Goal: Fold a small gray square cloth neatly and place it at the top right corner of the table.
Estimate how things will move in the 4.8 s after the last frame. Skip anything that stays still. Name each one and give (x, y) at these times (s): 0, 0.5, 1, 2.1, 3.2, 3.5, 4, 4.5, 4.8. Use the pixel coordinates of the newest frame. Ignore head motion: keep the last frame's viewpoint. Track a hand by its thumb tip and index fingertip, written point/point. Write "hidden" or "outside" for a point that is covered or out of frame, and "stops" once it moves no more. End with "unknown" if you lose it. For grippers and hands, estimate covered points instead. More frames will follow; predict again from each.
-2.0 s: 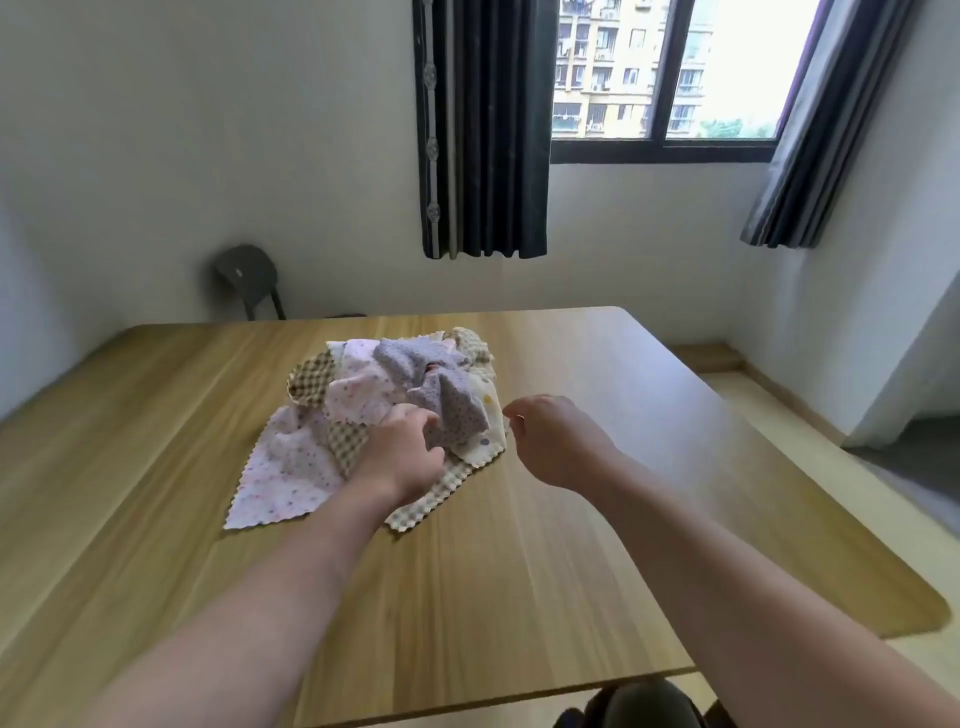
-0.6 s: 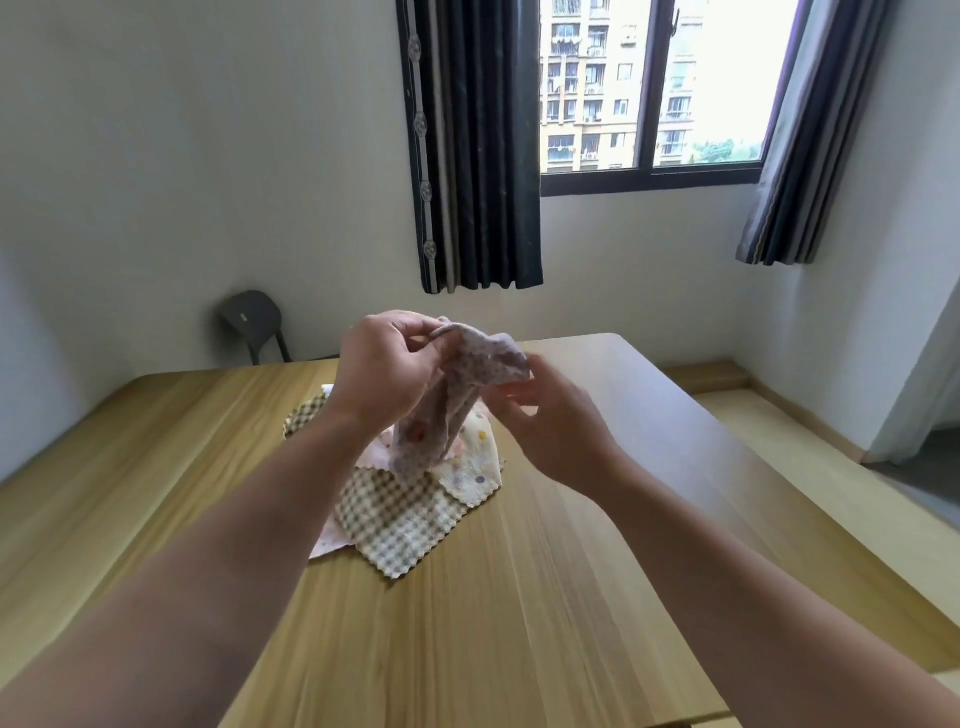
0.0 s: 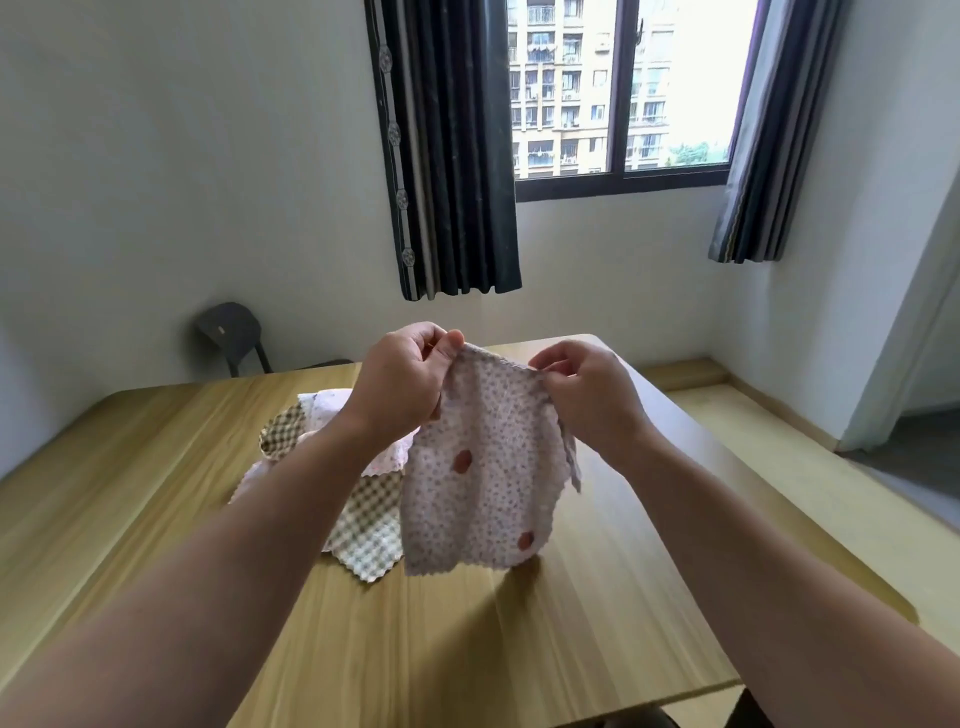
small gray patterned cloth: (485, 458) (567, 447) (578, 470) (587, 492) (590, 507) stops
left hand: (457, 328)/(454, 362) (527, 385)/(495, 376) (519, 357)/(506, 401) (505, 500)/(509, 510) (515, 469)/(518, 475) (515, 478)/(512, 465) (515, 465)/(515, 464) (514, 469)/(518, 466) (522, 459)/(512, 434)
right hand: (549, 378)/(530, 374) (612, 372)/(626, 403) (692, 420)/(677, 421) (671, 509)/(678, 521) (654, 476)/(655, 480) (644, 480)/(650, 463) (646, 480)/(648, 472) (646, 477)/(655, 476) (652, 460)/(663, 453)

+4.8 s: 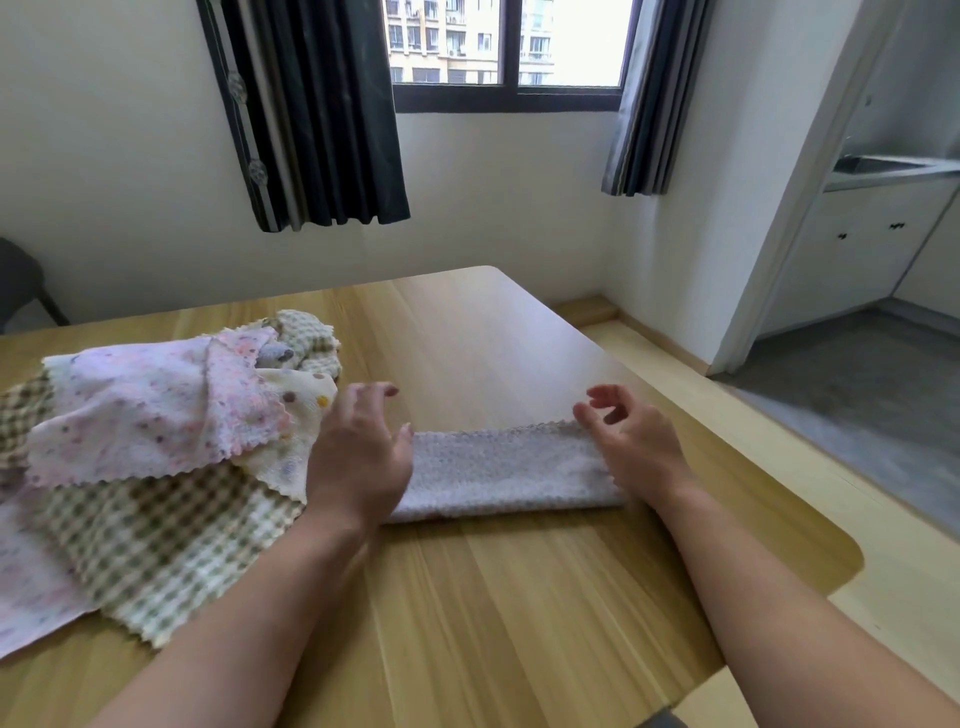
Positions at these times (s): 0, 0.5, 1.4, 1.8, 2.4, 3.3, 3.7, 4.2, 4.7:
small gray patterned cloth: (498, 471) (498, 468) (512, 457) (479, 462) (505, 443) (480, 468) (428, 467) (456, 451) (457, 454)
left hand: (410, 425)/(394, 391) (483, 464)/(464, 421) (505, 478)/(482, 424) (451, 398)/(445, 391) (570, 499)/(487, 416) (434, 460)/(439, 407) (384, 468)/(388, 431) (394, 480)/(396, 437) (391, 479)/(404, 443)
right hand: (574, 408)/(586, 398) (523, 457)/(530, 422) (559, 410)/(582, 404) (489, 408)/(502, 352) (532, 378)/(505, 351) (530, 416)/(503, 399) (464, 476)/(429, 453) (425, 478)/(412, 449) (432, 497)/(413, 476)

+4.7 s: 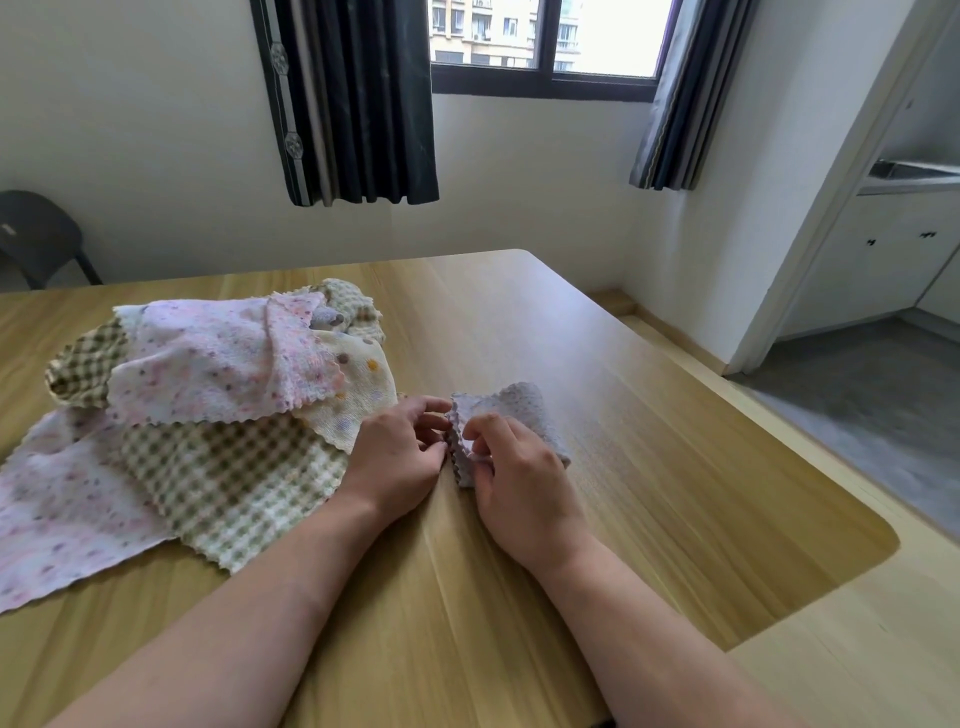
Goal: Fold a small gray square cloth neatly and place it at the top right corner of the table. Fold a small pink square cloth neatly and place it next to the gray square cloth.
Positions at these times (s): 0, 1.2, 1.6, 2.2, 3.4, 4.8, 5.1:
small gray patterned cloth: (510, 417) (502, 433) (488, 437) (503, 389) (513, 273) (509, 261) (509, 261)
left hand: (442, 440)/(455, 406) (490, 447)/(485, 402) (461, 432)/(468, 395) (464, 411)/(472, 397) (510, 294)/(507, 294) (442, 327)/(446, 309) (352, 381)/(369, 389)
right hand: (485, 456)/(469, 436) (516, 425)/(522, 394) (511, 439)/(509, 426) (496, 413)/(496, 419) (528, 291)/(525, 299) (501, 303)/(477, 300) (413, 352)/(389, 365)

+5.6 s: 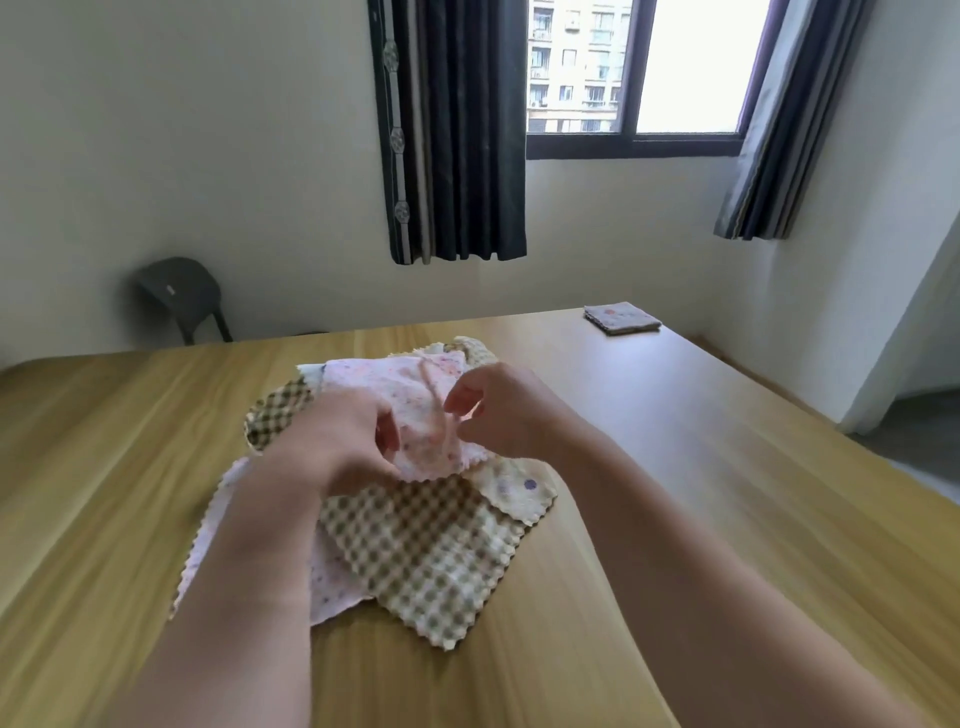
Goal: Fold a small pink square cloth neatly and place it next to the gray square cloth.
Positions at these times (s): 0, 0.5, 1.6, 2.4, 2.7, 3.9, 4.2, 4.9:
small pink speckled cloth: (408, 408) (402, 397) (544, 355) (596, 387) (618, 431) (616, 456) (619, 442) (624, 444)
left hand: (397, 479)/(394, 456) (400, 441)/(404, 439) (528, 241)/(547, 272) (591, 299)/(598, 311) (602, 325)/(597, 329) (597, 459)/(593, 449) (598, 461)/(594, 456) (605, 449)/(597, 446)
right hand: (467, 422)/(448, 407) (440, 430)/(443, 413) (667, 277)/(668, 319) (731, 273)/(729, 315) (701, 323)/(711, 367) (730, 478)/(720, 456) (739, 422)/(737, 415) (751, 435)/(768, 451)

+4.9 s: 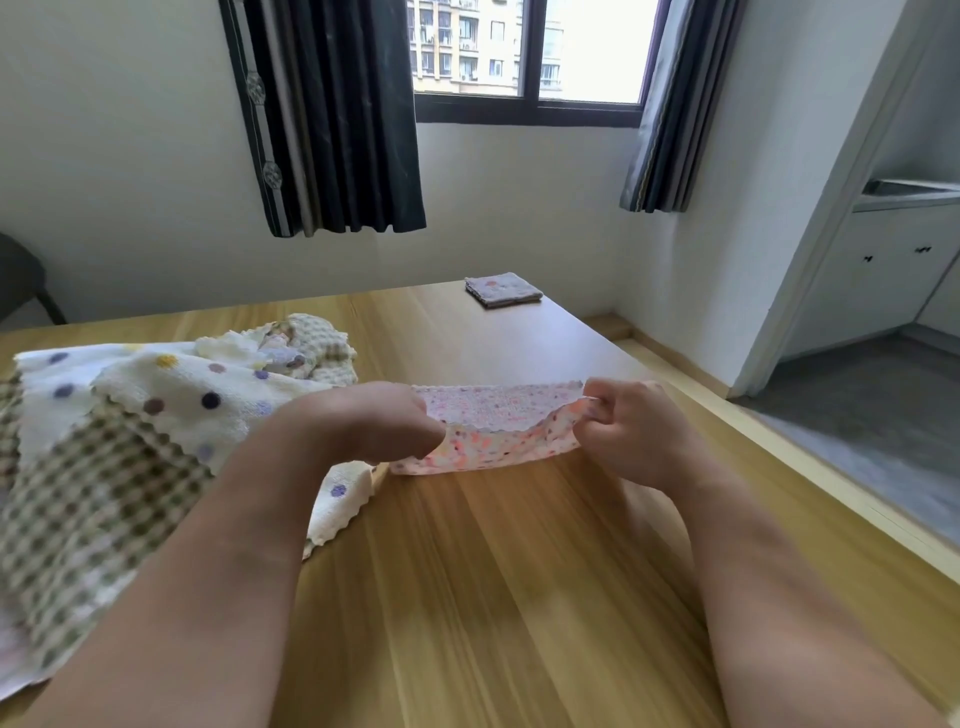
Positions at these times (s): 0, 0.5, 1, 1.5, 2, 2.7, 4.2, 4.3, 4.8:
small pink speckled cloth: (499, 426) (502, 426) (508, 451) (507, 440) (504, 438) (498, 407) (500, 405) (501, 405) (498, 417)
left hand: (423, 441)/(412, 439) (407, 407)/(416, 398) (427, 435)/(433, 436) (421, 409)/(425, 408) (410, 417)/(426, 397) (399, 358)/(406, 336) (413, 373)/(406, 371) (407, 374)/(403, 373) (425, 422)/(423, 416)
right hand: (590, 413)/(601, 431) (587, 404)/(581, 377) (589, 426)/(586, 431) (592, 390)/(580, 385) (581, 397)/(585, 393) (588, 369)/(594, 347) (579, 376)/(584, 373) (579, 374)/(585, 370) (585, 411)/(579, 417)

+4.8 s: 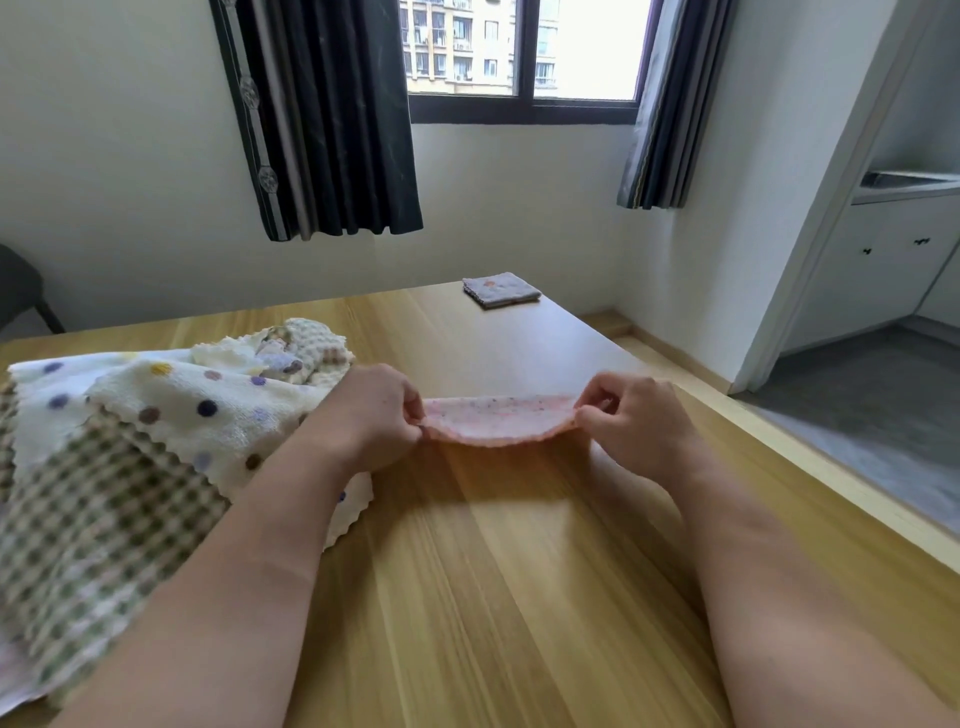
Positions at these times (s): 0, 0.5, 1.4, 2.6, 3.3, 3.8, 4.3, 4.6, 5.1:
small pink speckled cloth: (498, 419) (503, 437) (491, 439) (505, 436) (513, 434) (491, 435) (507, 435) (509, 434) (485, 440)
left hand: (424, 425)/(422, 419) (473, 397)/(441, 416) (475, 433)/(459, 396) (478, 431)/(470, 397) (479, 433)/(468, 397) (478, 432)/(468, 399) (479, 433)/(468, 397) (469, 418)/(446, 389) (408, 423)/(407, 413)
right hand: (586, 411)/(579, 417) (569, 423)/(582, 440) (501, 415)/(509, 376) (557, 436)/(565, 419) (593, 418)/(610, 408) (490, 412)/(510, 386) (553, 407)/(566, 384) (581, 411)/(600, 393) (576, 413)/(571, 397)

